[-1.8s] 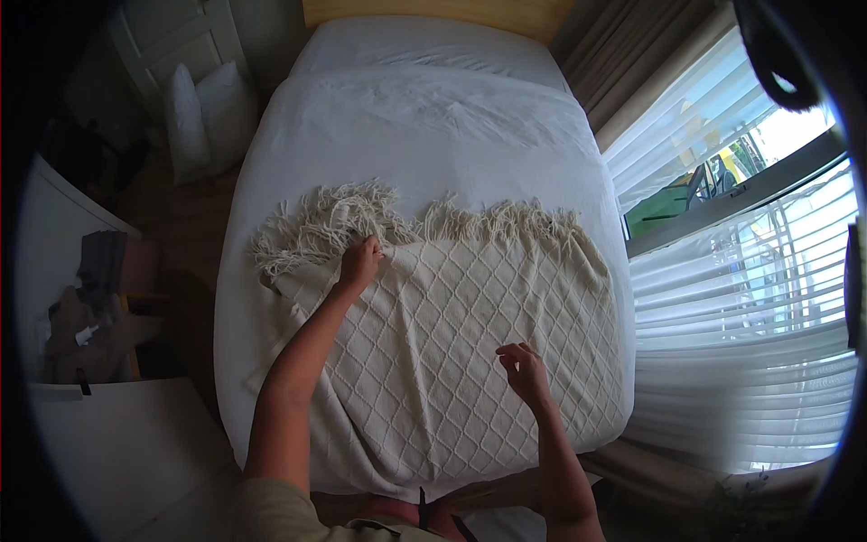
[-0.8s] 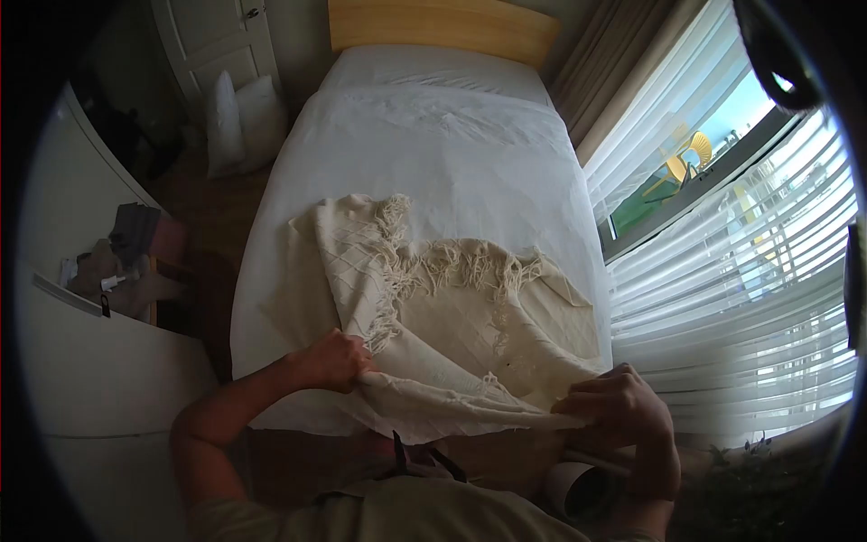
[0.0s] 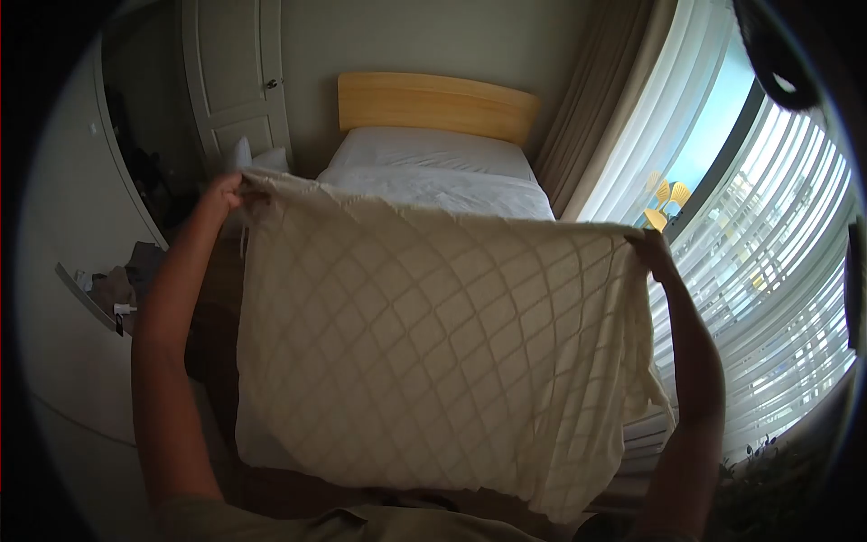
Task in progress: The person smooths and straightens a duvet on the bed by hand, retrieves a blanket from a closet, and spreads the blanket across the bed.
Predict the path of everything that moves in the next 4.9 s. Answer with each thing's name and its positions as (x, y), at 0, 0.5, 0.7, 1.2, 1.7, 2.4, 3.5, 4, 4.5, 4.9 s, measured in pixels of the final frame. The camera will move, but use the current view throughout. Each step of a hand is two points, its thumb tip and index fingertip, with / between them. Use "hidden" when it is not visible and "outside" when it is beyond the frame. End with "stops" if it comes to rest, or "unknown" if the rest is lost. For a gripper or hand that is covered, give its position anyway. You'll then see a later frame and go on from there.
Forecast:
cream knitted fringed blanket: (440, 346) (500, 60) (505, 105) (487, 431) (499, 473) (406, 364) (394, 301) (393, 298) (387, 297) (374, 269)

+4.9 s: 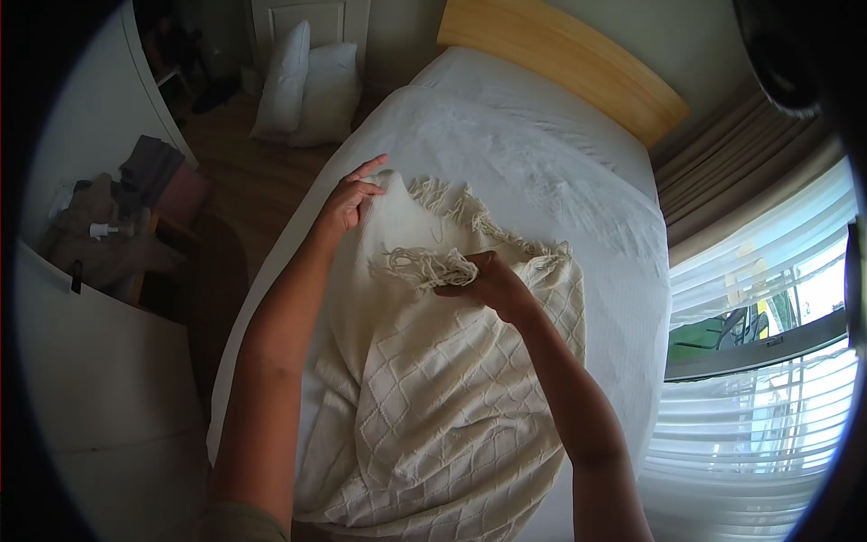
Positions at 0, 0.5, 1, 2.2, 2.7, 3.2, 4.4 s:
cream knitted fringed blanket: (440, 366) outside hidden hidden hidden hidden hidden
left hand: (384, 186)/(391, 170) (649, 400)/(684, 331) outside unknown
right hand: (442, 289)/(444, 273) (701, 380)/(705, 303) unknown

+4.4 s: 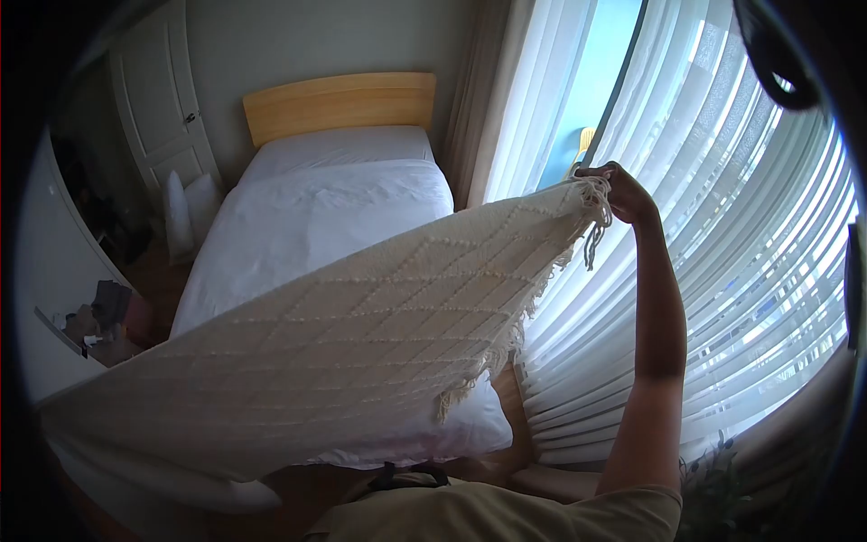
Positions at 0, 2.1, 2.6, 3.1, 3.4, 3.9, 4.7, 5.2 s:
cream knitted fringed blanket: (366, 346) (584, 180) (648, 233) (630, 229) (595, 250) (707, 249) (820, 349) (776, 349)
right hand: (581, 189)/(574, 185) (589, 85)/(587, 83) (660, 244)/(656, 253) (680, 209)/(682, 214) (659, 236)/(642, 263) (697, 113)/(682, 120) (730, 41)/(717, 41) (762, 59)/(751, 60)

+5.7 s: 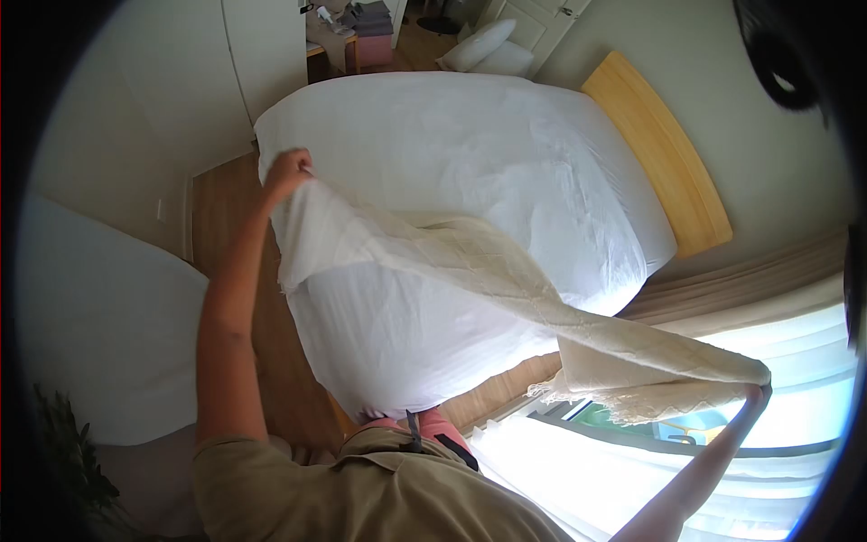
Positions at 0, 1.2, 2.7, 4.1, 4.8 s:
cream knitted fringed blanket: (501, 278) (554, 358) (376, 334) (465, 352) (514, 325)
left hand: (312, 175)/(309, 166) (124, 75)/(120, 70) (176, 368)/(177, 359) (395, 440)/(389, 444) (531, 282)/(533, 275)
right hand: (768, 362)/(761, 356) (773, 346)/(774, 339) (458, 444)/(455, 440) (570, 408)/(570, 409) (595, 314)/(599, 308)

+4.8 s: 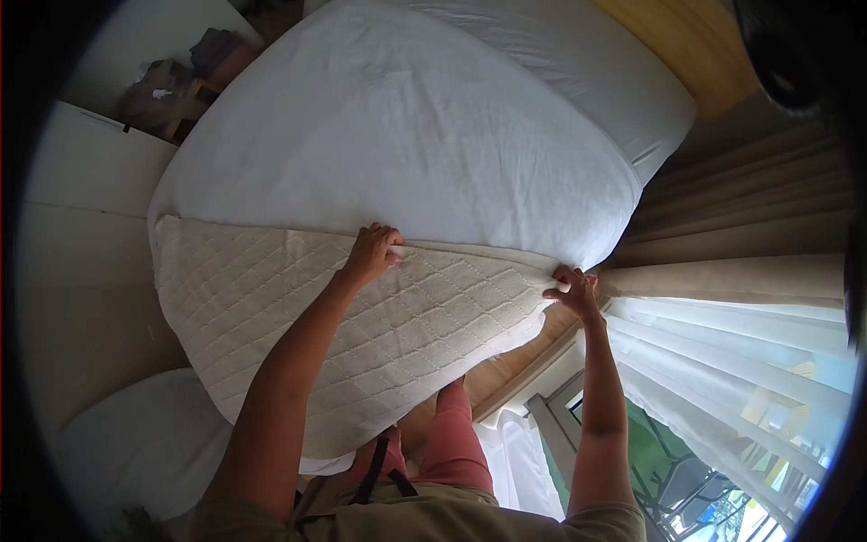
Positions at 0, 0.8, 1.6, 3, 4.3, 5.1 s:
cream knitted fringed blanket: (359, 325) (358, 337) (321, 312) (272, 302) (282, 311) (208, 310)
left hand: (396, 252)/(396, 241) (397, 255)/(394, 238) (354, 364)/(336, 340) (204, 476)/(205, 472) (156, 242)/(152, 225) (100, 236)/(107, 230)
right hand: (548, 288)/(559, 277) (602, 274)/(598, 269) (431, 286)/(428, 263) (211, 413)/(208, 407) (189, 378)/(205, 383) (116, 388)/(127, 396)

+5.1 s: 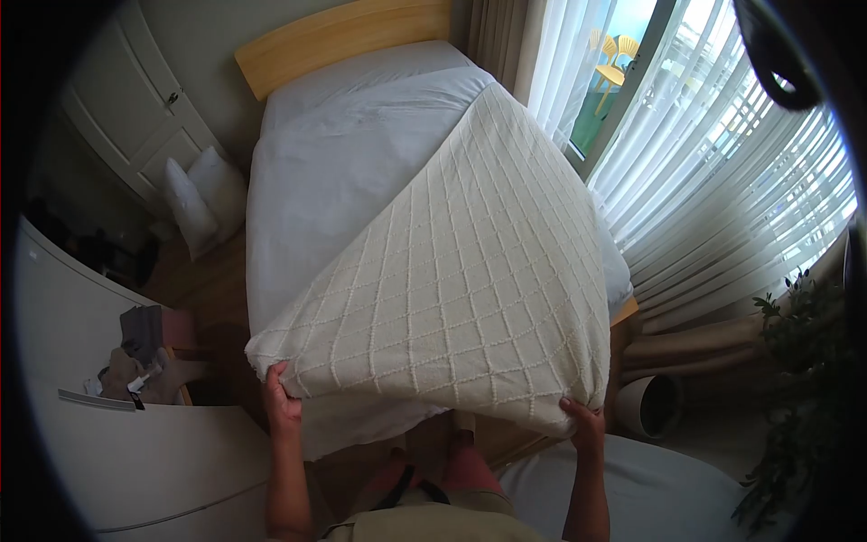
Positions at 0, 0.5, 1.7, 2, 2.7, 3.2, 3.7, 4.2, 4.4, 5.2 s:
cream knitted fringed blanket: (467, 285) (473, 304) (482, 285) (483, 265) (497, 249) (504, 234) (501, 209) stops
white duvet: (352, 196) (352, 196) (352, 196) (352, 196) (352, 196) (352, 196) (352, 196) (473, 134) (366, 166) (366, 166)
left hand: (281, 363)/(285, 351) (294, 410)/(292, 397) (348, 445)/(339, 445) (356, 374)/(341, 362) (368, 370)/(357, 361) (440, 237)/(426, 222) (602, 219)/(596, 207) (615, 215)/(606, 202) (615, 213)/(606, 200) (605, 195)/(596, 191)
right hand: (564, 402)/(575, 381) (566, 426)/(573, 414) (534, 428)/(547, 420) (552, 333)/(565, 331) (607, 281)/(611, 286) (611, 220)/(612, 229) (622, 221)/(624, 227) (637, 278)/(637, 286) (650, 264)/(650, 266) (573, 108)/(572, 110)

